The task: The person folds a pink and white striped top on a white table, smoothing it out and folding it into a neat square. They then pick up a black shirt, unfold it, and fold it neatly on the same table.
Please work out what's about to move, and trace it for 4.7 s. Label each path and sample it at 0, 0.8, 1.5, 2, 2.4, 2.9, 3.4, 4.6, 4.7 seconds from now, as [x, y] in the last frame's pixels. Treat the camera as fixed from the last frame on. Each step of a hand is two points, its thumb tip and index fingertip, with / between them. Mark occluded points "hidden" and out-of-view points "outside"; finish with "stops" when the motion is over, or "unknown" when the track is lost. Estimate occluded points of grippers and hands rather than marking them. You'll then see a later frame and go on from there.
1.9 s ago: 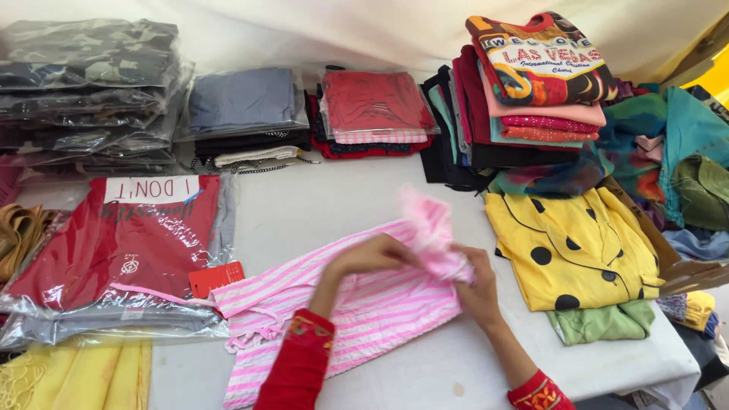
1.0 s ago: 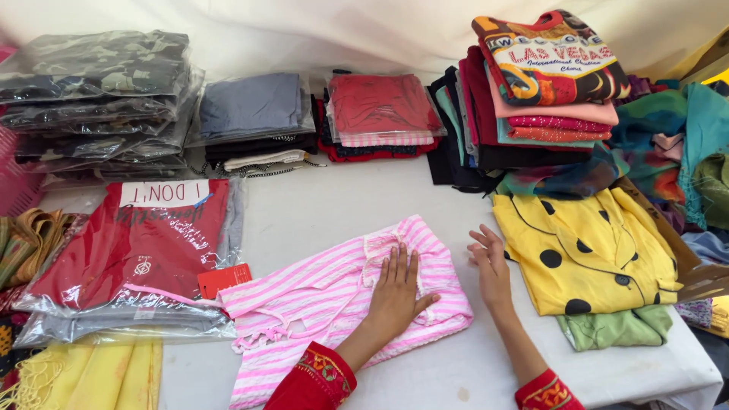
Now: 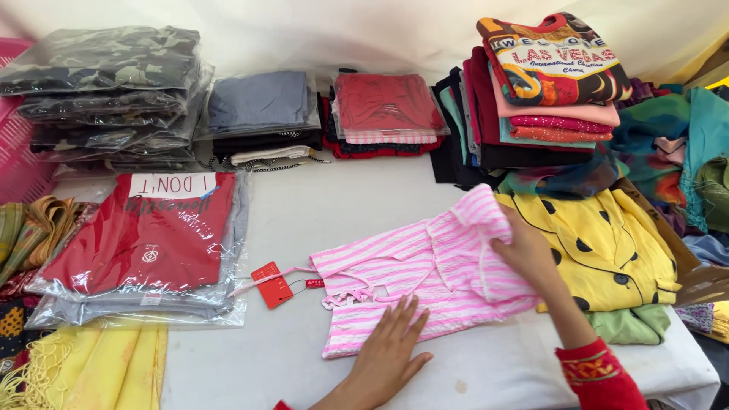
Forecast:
pink and white striped top: [427, 273] [386, 287] [366, 301] [363, 299] [359, 279] [370, 264] stops
left hand: [432, 357]/[427, 309] [366, 323]/[325, 276] [383, 336]/[349, 283] [395, 363]/[398, 318] [364, 326]/[374, 293] [310, 259]/[327, 261] [326, 258]/[297, 240] [321, 284]/[313, 253] [325, 284]/[317, 253]
right hand: [490, 242]/[500, 205] [381, 256]/[379, 231] [372, 293]/[369, 253] [375, 289]/[372, 254] [394, 278]/[375, 259] [440, 236]/[429, 218] [407, 271]/[417, 222] [398, 279]/[397, 252] [404, 276]/[404, 250]

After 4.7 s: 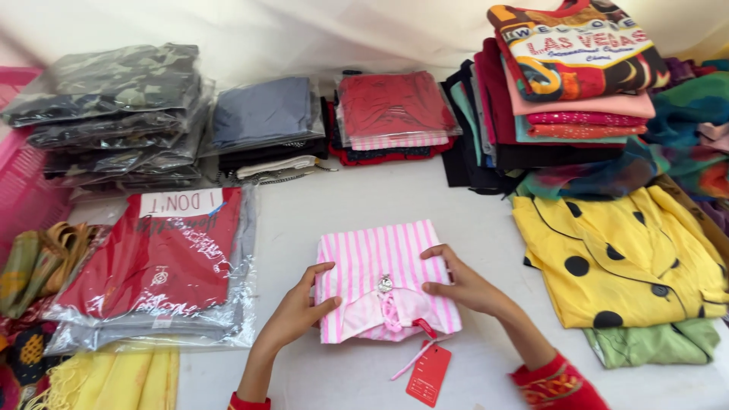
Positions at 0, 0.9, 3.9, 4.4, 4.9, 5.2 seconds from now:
pink and white striped top: [385, 281] [398, 100] [401, 120] stops
left hand: [339, 300]/[331, 266] [360, 151]/[351, 121] unknown
right hand: [424, 288]/[423, 260] [436, 125]/[447, 104] [352, 290]/[358, 252] [347, 289]/[353, 252] [346, 288]/[348, 251] [339, 311]/[323, 241]

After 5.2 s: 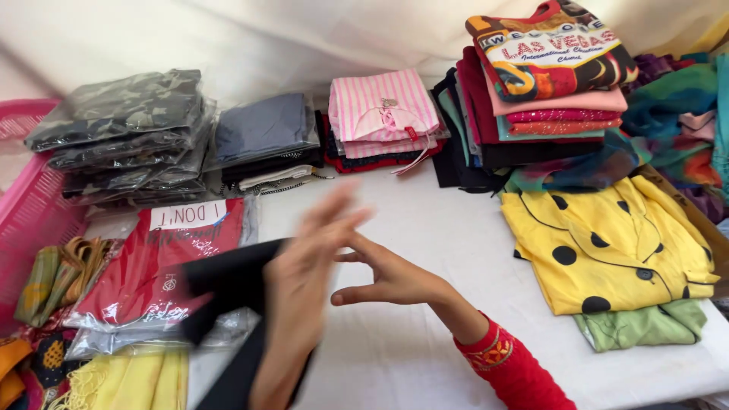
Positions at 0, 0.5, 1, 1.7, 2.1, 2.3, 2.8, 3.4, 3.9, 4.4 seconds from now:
black shirt with white stitching: [241, 302] [355, 266] [395, 293] [369, 237] [367, 253] [353, 248] [394, 242] [326, 215] [421, 185] [472, 181]
left hand: [339, 240]/[371, 219] [374, 283]/[352, 222] [275, 371]/[275, 333] [245, 260]/[238, 250] [319, 235]/[306, 206] [269, 234]/[229, 183] [375, 306]/[365, 242] [254, 230]/[260, 212] [379, 281]/[361, 206] [351, 258]/[336, 227]
right hand: [338, 298]/[322, 235] [429, 188]/[443, 182] [558, 175]/[572, 187] [536, 203]/[538, 172] [382, 276]/[366, 240] [426, 203]/[426, 198] [515, 176]/[526, 155] [460, 212]/[444, 193] [490, 180]/[490, 174] [611, 161]/[594, 147]

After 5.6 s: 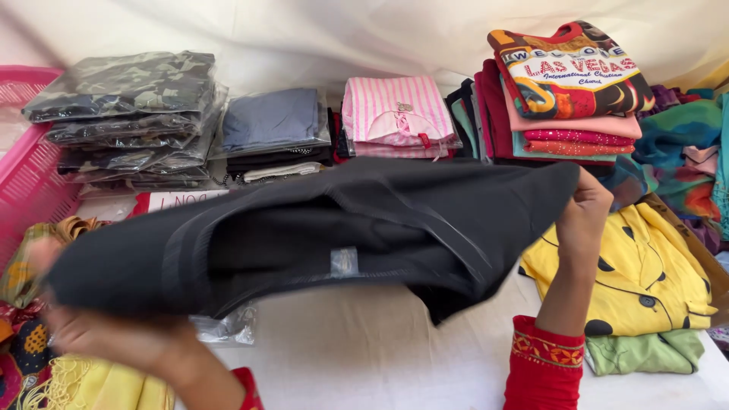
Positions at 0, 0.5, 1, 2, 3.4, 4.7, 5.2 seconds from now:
black shirt with white stitching: [336, 222] [236, 265] [145, 336] [332, 291] [325, 256] [335, 267] [330, 273]
right hand: [552, 172]/[547, 176] [463, 182]/[448, 176] [348, 303]/[331, 297] [436, 240]/[440, 215] [498, 318]/[502, 299] [592, 329]/[580, 310] [589, 363]/[571, 331]

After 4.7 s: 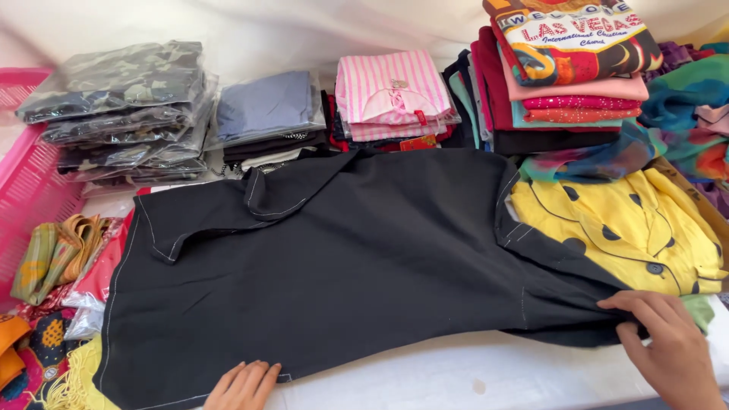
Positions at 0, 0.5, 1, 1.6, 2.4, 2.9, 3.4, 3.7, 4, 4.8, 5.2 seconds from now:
black shirt with white stitching: [342, 268] [338, 273] [336, 274] [341, 274] [324, 244] [323, 239] [323, 239] [321, 241] [327, 244] [342, 266] [340, 267]
left hand: [264, 383]/[271, 366] [170, 393]/[175, 380] [197, 405]/[210, 392] [229, 394]/[238, 380] [165, 309]/[146, 295] [158, 340]/[103, 340] [171, 323]/[147, 315] [154, 311]/[131, 306] [162, 337]/[127, 315] [268, 335]/[258, 295] [296, 305]/[280, 269]
right hand: [615, 323]/[602, 303] [612, 354]/[591, 322] [613, 372]/[623, 340] [642, 383]/[633, 369] [627, 243]/[609, 213] [491, 244]/[491, 208] [505, 245]/[522, 248] [497, 240]/[493, 236] [527, 236]/[529, 220] [550, 241]/[570, 242] [551, 253]/[552, 247]

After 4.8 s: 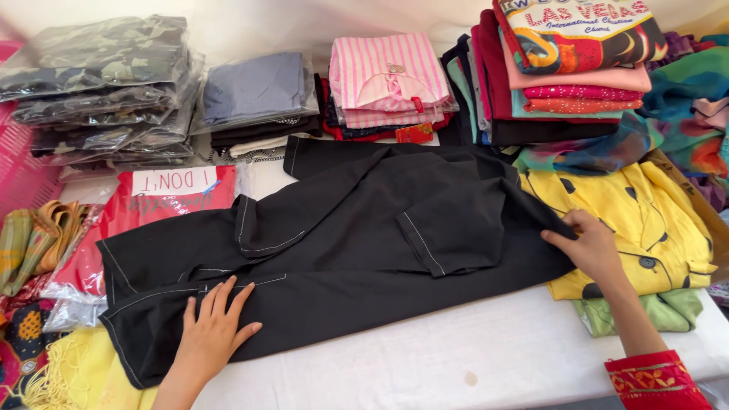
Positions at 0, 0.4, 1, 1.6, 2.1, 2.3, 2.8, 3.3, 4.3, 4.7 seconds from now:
left hand: [259, 324]/[249, 283] [288, 295]/[273, 258] [414, 202]/[410, 189] [335, 205]/[318, 175] [342, 294]/[336, 267] [344, 271]/[332, 246] [349, 191]/[348, 175] [325, 151]/[320, 150] [255, 294]/[239, 285] [201, 326]/[166, 313]
right hand: [545, 237]/[565, 239] [546, 249]/[547, 243] [539, 264]/[541, 242] [566, 236]/[557, 220] [557, 243]/[578, 236] [571, 248]/[578, 236] [569, 252]/[573, 244] [568, 211]/[582, 213] [539, 217]/[548, 200] [538, 216]/[547, 199]

